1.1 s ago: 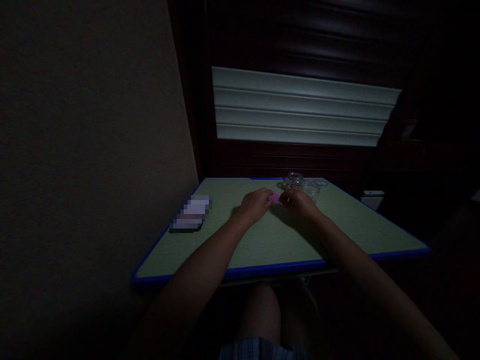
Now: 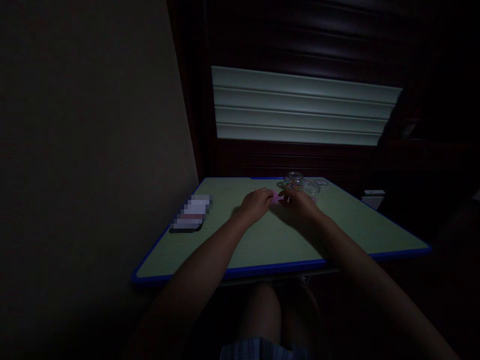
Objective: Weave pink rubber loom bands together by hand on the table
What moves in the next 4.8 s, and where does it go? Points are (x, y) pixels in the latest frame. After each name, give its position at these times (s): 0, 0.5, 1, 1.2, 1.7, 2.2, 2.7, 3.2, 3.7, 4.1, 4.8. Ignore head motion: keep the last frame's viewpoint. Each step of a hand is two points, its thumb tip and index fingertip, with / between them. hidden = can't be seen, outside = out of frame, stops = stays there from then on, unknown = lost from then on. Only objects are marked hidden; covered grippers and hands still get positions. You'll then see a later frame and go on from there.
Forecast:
right hand: (281, 202)/(278, 196) (284, 201)/(280, 201) (283, 202)/(281, 203) (286, 201)/(282, 202) (306, 187)/(304, 189) (317, 187)/(317, 191) (315, 188)/(315, 192) (302, 191)/(300, 193) (288, 203)/(287, 204) (285, 206)/(283, 207) (285, 206)/(286, 208)

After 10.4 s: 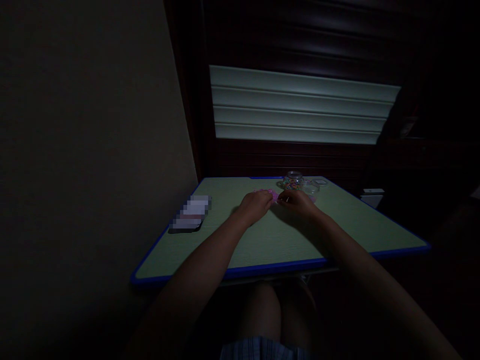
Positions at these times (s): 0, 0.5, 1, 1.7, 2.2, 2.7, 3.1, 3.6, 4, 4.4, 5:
right hand: (280, 202)/(278, 202) (280, 192)/(282, 203) (279, 195)/(282, 204) (279, 197)/(282, 202) (281, 196)/(282, 200) (297, 188)/(295, 188) (311, 184)/(309, 183) (314, 185)/(313, 185) (306, 186)/(304, 185) (286, 202)/(283, 200) (279, 204)/(277, 204)

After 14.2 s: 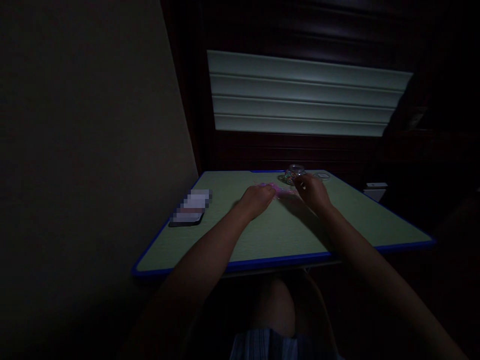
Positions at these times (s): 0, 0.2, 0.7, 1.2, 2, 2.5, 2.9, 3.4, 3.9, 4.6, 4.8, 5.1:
right hand: (297, 183)/(293, 184) (314, 178)/(310, 179) (321, 180)/(320, 182) (320, 180)/(319, 184) (291, 190)/(287, 190) (282, 200)/(281, 200) (280, 200)/(282, 200) (282, 199)/(283, 201) (288, 194)/(286, 196) (284, 192)/(284, 193) stops

